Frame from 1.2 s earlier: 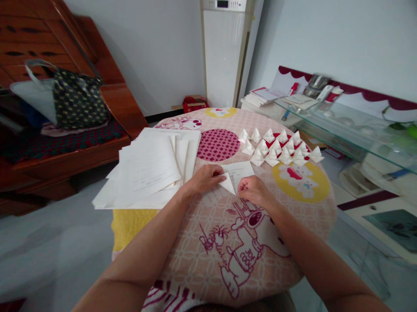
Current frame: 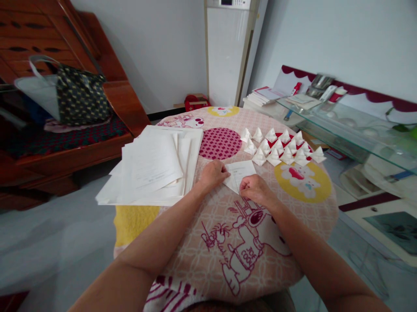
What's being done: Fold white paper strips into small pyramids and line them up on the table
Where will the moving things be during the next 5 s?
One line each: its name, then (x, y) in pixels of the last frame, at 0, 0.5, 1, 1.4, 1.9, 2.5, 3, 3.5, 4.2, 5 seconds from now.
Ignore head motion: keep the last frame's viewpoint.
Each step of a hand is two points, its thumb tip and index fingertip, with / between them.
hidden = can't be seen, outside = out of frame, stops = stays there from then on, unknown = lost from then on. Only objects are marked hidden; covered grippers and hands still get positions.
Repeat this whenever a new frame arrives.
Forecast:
left hand: (227, 174)/(224, 175) (227, 174)/(224, 175) (227, 174)/(224, 173) (227, 174)/(225, 174) (227, 175)/(225, 174) (226, 174)/(225, 174) (224, 181)/(228, 166) (210, 175)/(224, 166) (219, 179)/(229, 174) (217, 177)/(228, 174)
right hand: (244, 193)/(241, 194) (244, 193)/(241, 194) (244, 193)/(241, 194) (244, 194)/(232, 187) (244, 196)/(240, 201) (237, 186)/(230, 187) (235, 187)/(230, 189) (235, 187)/(230, 188) (236, 188)/(226, 190) (247, 194)/(240, 193)

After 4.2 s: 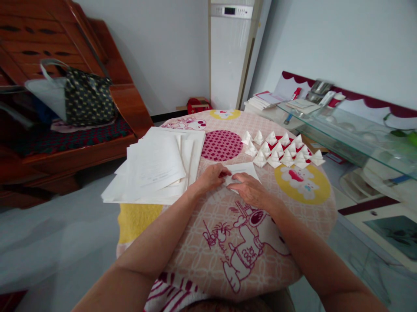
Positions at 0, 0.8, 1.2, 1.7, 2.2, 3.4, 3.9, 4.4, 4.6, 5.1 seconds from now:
creased white paper sheet: (237, 172) (238, 176) (238, 174) (240, 179) (239, 177) stops
left hand: (220, 180)/(231, 175) (218, 178)/(230, 175) (222, 181)/(230, 176) (228, 186)/(235, 185) (228, 200)/(237, 201) (227, 203)/(240, 196) stops
right hand: (237, 189)/(227, 190) (248, 195)/(241, 193) (247, 194)/(234, 191) (254, 188)/(248, 192) (250, 179)/(249, 182) (243, 177)/(242, 180) (243, 176)/(241, 180) (242, 176)/(240, 179) (242, 177)/(240, 179) (246, 178)/(244, 179)

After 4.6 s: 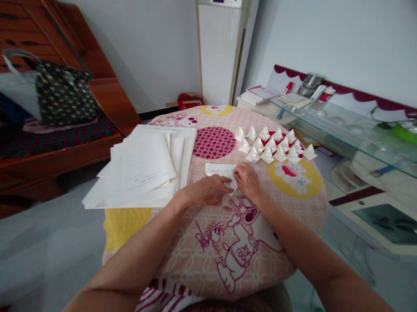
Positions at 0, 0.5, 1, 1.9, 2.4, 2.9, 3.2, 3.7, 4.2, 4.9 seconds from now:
creased white paper sheet: (229, 173) (231, 174) (231, 174) (233, 175) (232, 174) (228, 173) (229, 174) (229, 173) (223, 172) (222, 198)
left hand: (219, 203)/(234, 193) (220, 204)/(234, 193) (220, 203)/(234, 194) (222, 202)/(234, 193) (226, 206)/(234, 199) (225, 204)/(234, 199) (225, 194)/(233, 187) (215, 171)/(215, 173) (208, 158)/(203, 159) (221, 181)/(215, 183)
right hand: (235, 174)/(234, 177) (240, 175)/(237, 177) (241, 183)/(238, 180) (248, 173)/(245, 173) (242, 167)/(238, 166) (239, 170)/(231, 166) (238, 170)/(230, 166) (241, 163)/(237, 169) (243, 167)/(245, 164) (234, 176)/(236, 175)

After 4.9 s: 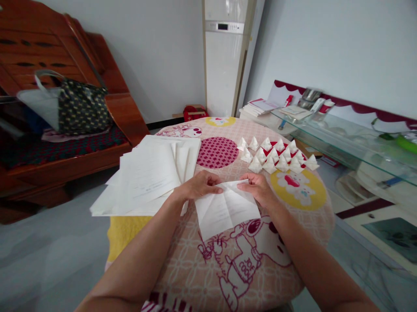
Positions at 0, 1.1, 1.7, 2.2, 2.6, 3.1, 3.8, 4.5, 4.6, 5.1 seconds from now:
creased white paper sheet: (225, 208) (223, 184) (223, 182) (223, 182) (227, 189) (239, 212) (221, 220) (227, 223) (226, 227) (225, 222)
left hand: (224, 191)/(219, 192) (217, 174)/(211, 174) (217, 173)/(212, 173) (217, 173)/(212, 173) (207, 161)/(217, 170) (224, 176)/(228, 176) (216, 178)/(214, 176) (225, 189)/(221, 189) (224, 191)/(218, 192) (216, 190)/(215, 192)
right hand: (238, 186)/(239, 185) (241, 182)/(238, 181) (238, 180)/(247, 183) (240, 179)/(242, 182) (246, 181)/(244, 177) (249, 187)/(240, 181) (254, 190)/(247, 187) (233, 184)/(230, 187) (230, 186)/(231, 191) (231, 184)/(236, 186)

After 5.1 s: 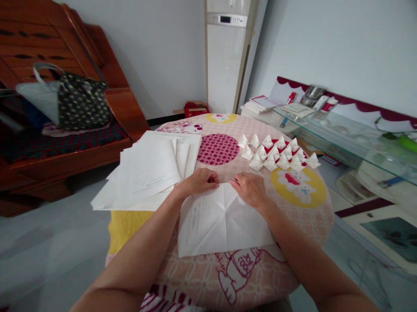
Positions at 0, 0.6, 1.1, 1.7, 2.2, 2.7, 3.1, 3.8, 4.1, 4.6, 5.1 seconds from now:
creased white paper sheet: (225, 218) (225, 216) (226, 217) (226, 218) (227, 219) (228, 220) (227, 220) (226, 214) (230, 208) (234, 203) (235, 200)
left hand: (216, 186)/(215, 188) (223, 185)/(220, 186) (227, 184)/(224, 185) (229, 184)/(225, 185) (230, 184)/(225, 185) (230, 184)/(226, 184) (230, 185)/(225, 185) (224, 183)/(226, 179) (220, 180)/(226, 174) (229, 195)/(230, 180) (231, 195)/(230, 179)
right hand: (231, 180)/(236, 182) (230, 184)/(230, 189) (230, 184)/(230, 189) (230, 184)/(232, 190) (231, 183)/(233, 189) (232, 184)/(234, 189) (232, 184)/(234, 190) (247, 187)/(251, 189) (250, 181)/(254, 183) (257, 180)/(257, 180) (262, 177)/(259, 179)

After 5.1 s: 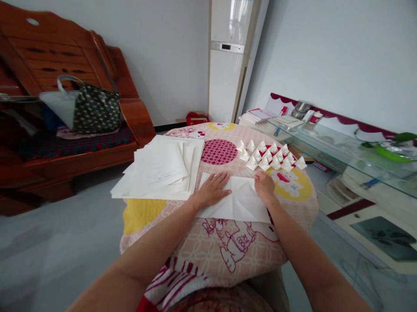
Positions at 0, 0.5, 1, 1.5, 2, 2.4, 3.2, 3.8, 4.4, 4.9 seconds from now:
creased white paper sheet: (233, 197) (233, 197) (233, 197) (233, 196) (234, 196) (234, 196) (235, 196) (236, 196) (244, 191) (244, 191)
right hand: (257, 176)/(255, 179) (257, 178)/(255, 180) (257, 179)/(255, 180) (258, 178)/(257, 180) (258, 183)/(258, 185) (258, 184)/(259, 186) (259, 189)/(260, 194) (260, 191)/(261, 194) (266, 184)/(267, 187) (267, 187)/(266, 192)

